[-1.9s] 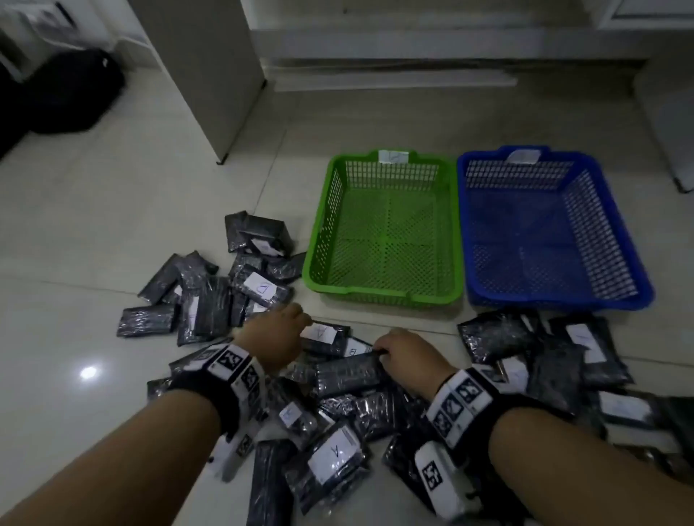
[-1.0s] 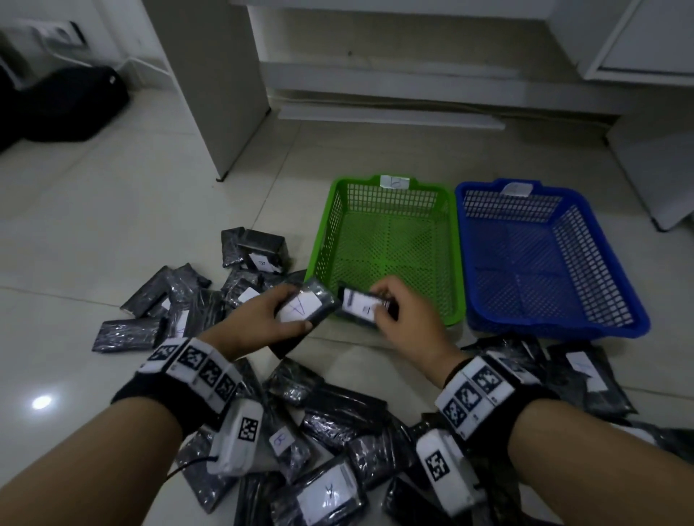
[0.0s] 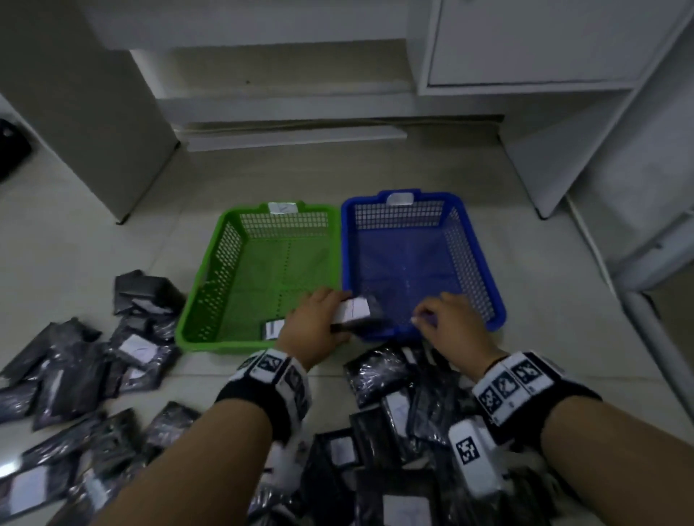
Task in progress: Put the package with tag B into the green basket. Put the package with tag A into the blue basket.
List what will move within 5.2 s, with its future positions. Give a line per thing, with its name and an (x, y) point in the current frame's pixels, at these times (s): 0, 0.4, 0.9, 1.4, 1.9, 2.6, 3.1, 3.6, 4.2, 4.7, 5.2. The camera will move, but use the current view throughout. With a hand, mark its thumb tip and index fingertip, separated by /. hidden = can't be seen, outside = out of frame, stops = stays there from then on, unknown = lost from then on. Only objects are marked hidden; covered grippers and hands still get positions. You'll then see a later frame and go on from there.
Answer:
black package tagged A: (356, 311) (396, 304) (389, 316) (389, 316) (389, 316) (389, 316) hidden hidden hidden hidden hidden
black package tagged A: (377, 372) (377, 372) (377, 372) (378, 370) (299, 355) (327, 241) (394, 306) (400, 315) (387, 317) (387, 317) hidden
black package tagged A: (434, 403) (434, 403) (434, 403) (423, 396) (366, 332) (389, 240) (437, 300) (435, 309) (445, 309) (445, 309) hidden
black package tagged A: hidden hidden hidden (396, 360) (396, 360) (396, 360) (396, 360) (396, 360) (412, 359) (395, 377) (385, 304)
black package tagged A: (464, 370) (464, 370) (464, 370) (464, 370) (464, 370) (464, 370) (464, 370) (464, 370) (460, 367) (444, 375) (433, 296)
left hand: (355, 337)/(350, 294) (390, 324)/(383, 285) (390, 364)/(382, 351) (369, 392)/(380, 365) (279, 357)/(279, 347) (319, 227)/(319, 217) (381, 294)/(393, 286) (390, 321)/(386, 316) (395, 385)/(408, 355) (387, 392)/(396, 364) (379, 302)/(388, 283)
right hand: (415, 325)/(416, 321) (422, 331)/(413, 325) (436, 357)/(428, 344) (423, 402)/(415, 374) (378, 323)/(376, 324) (405, 238)/(401, 234) (447, 291)/(449, 268) (460, 306)/(452, 304) (461, 389)/(482, 368) (462, 378)/(456, 362) (452, 293)/(438, 281)

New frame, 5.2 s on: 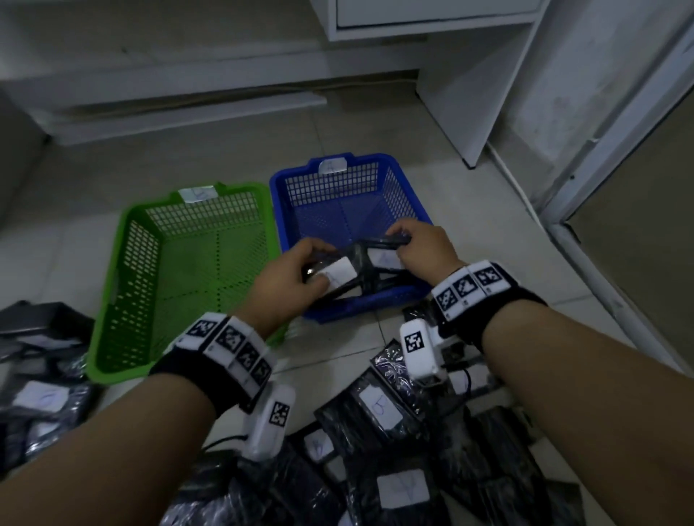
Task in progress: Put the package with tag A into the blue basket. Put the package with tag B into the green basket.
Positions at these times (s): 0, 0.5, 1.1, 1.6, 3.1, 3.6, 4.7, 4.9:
black package tagged A: (336, 275) (343, 289) (341, 293) (341, 293) hidden hidden hidden hidden
black package tagged A: (384, 258) (391, 274) (399, 276) (399, 276) hidden hidden hidden hidden
black package tagged A: hidden (422, 326) (429, 328) (425, 319) (403, 274) stops
shiny black package tagged A: (396, 369) (396, 369) (410, 379) (392, 354) (359, 288) (329, 293) stops
black package tagged B: (380, 408) (380, 408) (380, 408) (380, 408) (380, 408) (383, 424) (203, 289) (204, 309)
small black package tagged A: hidden hidden hidden hidden (436, 417) (435, 422) (310, 276) (317, 237)
left hand: (329, 275)/(335, 253) (324, 281)/(333, 275) (393, 388)/(406, 353) (370, 380)/(369, 355) (360, 294)/(362, 275) (371, 427)/(380, 394) (193, 287)/(201, 266) (183, 303)/(205, 289)
right hand: (402, 252)/(386, 242) (419, 269)/(403, 263) (434, 350)/(448, 336) (427, 343)/(443, 325) (445, 323)/(427, 312) (422, 436)/(434, 397) (318, 268)/(315, 247) (327, 245)/(322, 225)

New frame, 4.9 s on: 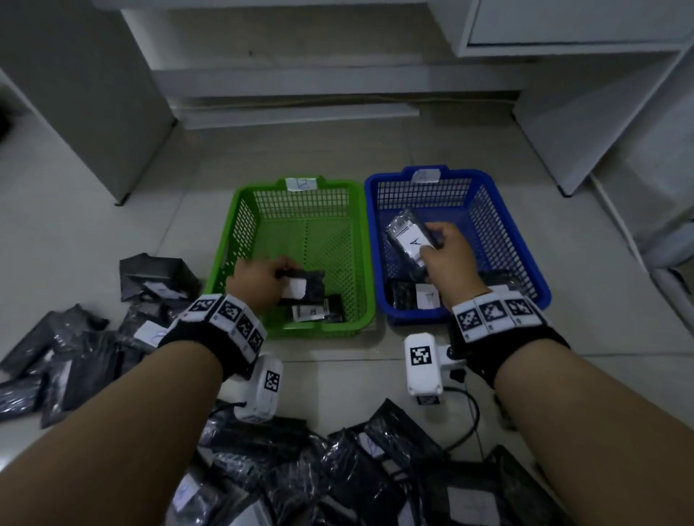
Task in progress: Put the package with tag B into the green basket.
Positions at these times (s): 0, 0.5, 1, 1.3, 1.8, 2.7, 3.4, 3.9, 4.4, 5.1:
black package tagged B: (300, 287) (279, 317) (287, 315) (262, 317) stops
small black package tagged A: (412, 240) (408, 261) (401, 269) (410, 267) stops
black package tagged B: (360, 477) (360, 477) (360, 477) (360, 477) (358, 441) (272, 298) (265, 278) (266, 290) (261, 293) (261, 293)
black package tagged B: (401, 434) (401, 434) (401, 434) (401, 434) (384, 426) (349, 295) (318, 278) (323, 272) stops
black package tagged B: (255, 436) (255, 436) (255, 436) (255, 436) (255, 436) (255, 436) (255, 436) (255, 436) (276, 434) (215, 322)
small black package tagged B: hidden hidden hidden hidden hidden (347, 434) (347, 434) (347, 434) (340, 435) (300, 305)
left hand: (283, 279)/(301, 271) (271, 312)/(272, 297) (294, 292)/(293, 291) (322, 355)/(330, 348) (329, 449)/(336, 419) (263, 315)/(252, 289) (254, 286)/(257, 256) (267, 299)/(271, 298) (272, 454)/(286, 411) (215, 327)/(214, 300)
right hand: (425, 248)/(422, 229) (424, 257)/(413, 250) (408, 271)/(394, 263) (386, 357)/(372, 353) (382, 410)/(381, 384) (356, 304)/(350, 288) (346, 279)/(324, 255) (331, 301)/(315, 299) (363, 444)/(346, 411) (324, 295)/(306, 292)

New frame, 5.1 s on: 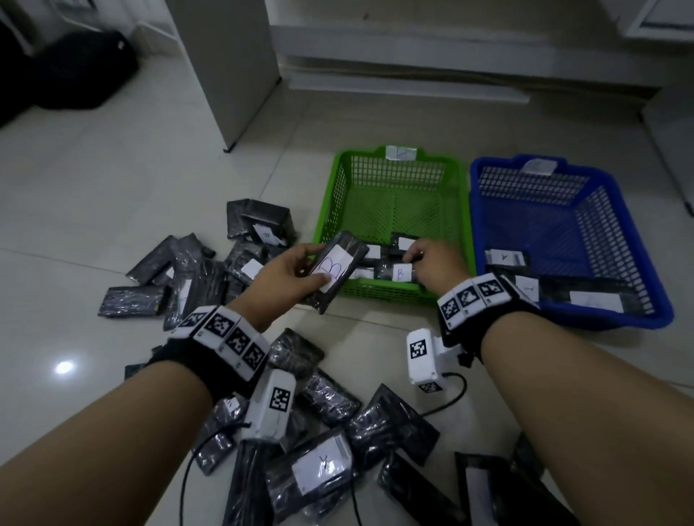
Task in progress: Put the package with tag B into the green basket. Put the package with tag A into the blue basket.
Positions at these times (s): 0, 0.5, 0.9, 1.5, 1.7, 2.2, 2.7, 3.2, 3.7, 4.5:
black package tagged B: (334, 269) (369, 263) (363, 269) (363, 269) (363, 269) hidden hidden hidden hidden hidden
small black package tagged B: (399, 272) (414, 279) (414, 279) (414, 279) (414, 279) (414, 279) hidden hidden hidden hidden
shiny black package tagged B: (329, 396) (329, 396) (329, 396) (334, 394) (338, 343) (363, 262) (388, 256) (387, 260) stops
black package tagged B: (403, 423) (403, 423) (403, 423) (391, 374) (408, 321) (424, 252) (421, 278) stops
black package tagged A: (637, 432) (637, 432) (637, 432) (637, 432) (637, 432) (637, 432) (637, 432) (637, 432) (660, 439) (655, 330)
left hand: (331, 274)/(330, 250) (358, 249)/(366, 244) (356, 276)/(365, 255) (334, 409)/(336, 382) (346, 359)/(332, 344) (374, 291)/(361, 237) (383, 280)/(391, 239) (485, 267)/(485, 253) (636, 450)/(632, 410) (631, 348)/(623, 321)
right hand: (422, 267)/(404, 261) (448, 284)/(429, 280) (422, 372)/(409, 362) (404, 390)/(414, 378) (405, 346)/(423, 326) (439, 259)/(431, 240) (465, 274)/(443, 264) (610, 336)/(583, 327) outside outside

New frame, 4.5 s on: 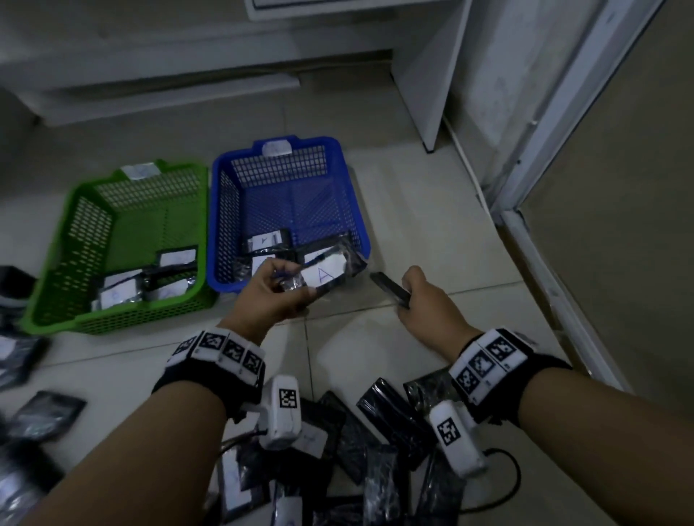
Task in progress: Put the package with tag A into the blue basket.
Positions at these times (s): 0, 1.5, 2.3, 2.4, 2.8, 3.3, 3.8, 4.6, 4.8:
black package tagged A: (323, 271) (258, 265) stops
black package tagged A: (390, 289) (324, 250) (324, 250) (324, 250) hidden hidden hidden hidden hidden
black package tagged A: (395, 418) (398, 414) (331, 323) (311, 305) (270, 257) (256, 238) stops
shiny black package tagged A: (430, 388) (421, 393) (387, 305) (378, 294) (333, 245) (305, 240) (310, 245) (322, 243) (322, 243)
large black package tagged A: (307, 436) (307, 436) (307, 436) (307, 436) (307, 436) (307, 436) (307, 436) (275, 392) (256, 337)
black package tagged A: (347, 434) (347, 434) (347, 434) (347, 434) (347, 434) (347, 434) (347, 434) (335, 382) (321, 303)
left hand: (312, 293)/(299, 273) (384, 420)/(389, 372) (314, 350)/(310, 325) (301, 333)/(300, 301) (273, 281)/(257, 243) (236, 246)/(248, 220) (253, 270)/(264, 258) (272, 385)/(268, 371) (235, 313)/(229, 295)
right hand: (397, 309)/(407, 293) (428, 386)/(411, 356) (396, 330)/(403, 302) (383, 322)/(388, 288) (339, 271)/(341, 232) (333, 245)/(318, 236) (326, 269)/(313, 260) (338, 395)/(345, 384) (333, 320)/(342, 311)

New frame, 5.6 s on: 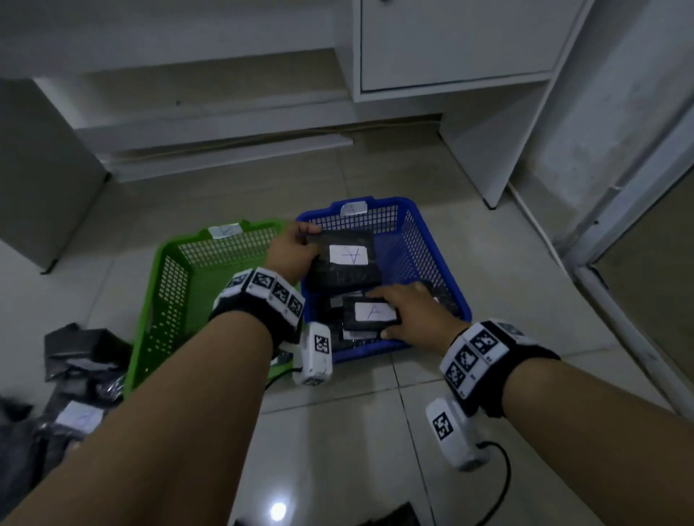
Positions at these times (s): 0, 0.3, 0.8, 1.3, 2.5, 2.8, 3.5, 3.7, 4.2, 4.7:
large black package tagged A: (344, 258) (342, 272) (346, 276) stops
black package tagged A: (371, 312) (360, 323) (363, 328) stops
black package tagged A: hidden hidden hidden hidden (363, 372) (329, 329) (344, 301) stops
black package tagged A: hidden hidden hidden hidden (434, 389) (406, 326) (403, 313) (403, 309) (422, 319) (422, 319)
black plastic-wrapped package: outside outside outside outside outside outside outside outside outside (405, 479)
left hand: (318, 250)/(321, 236) (319, 271)/(321, 256) (339, 307)/(354, 300) outside (338, 365)/(344, 339) (315, 318)/(307, 309) (326, 304)/(327, 295) (326, 309)/(329, 302) outside/(408, 508) (404, 502)/(409, 493)
right hand: (382, 337)/(370, 294) (384, 326)/(363, 303) (417, 369)/(397, 351) outside (421, 415)/(432, 371) (413, 349)/(412, 305) (422, 312)/(403, 291) (418, 321)/(406, 303) (452, 506)/(436, 481) outside

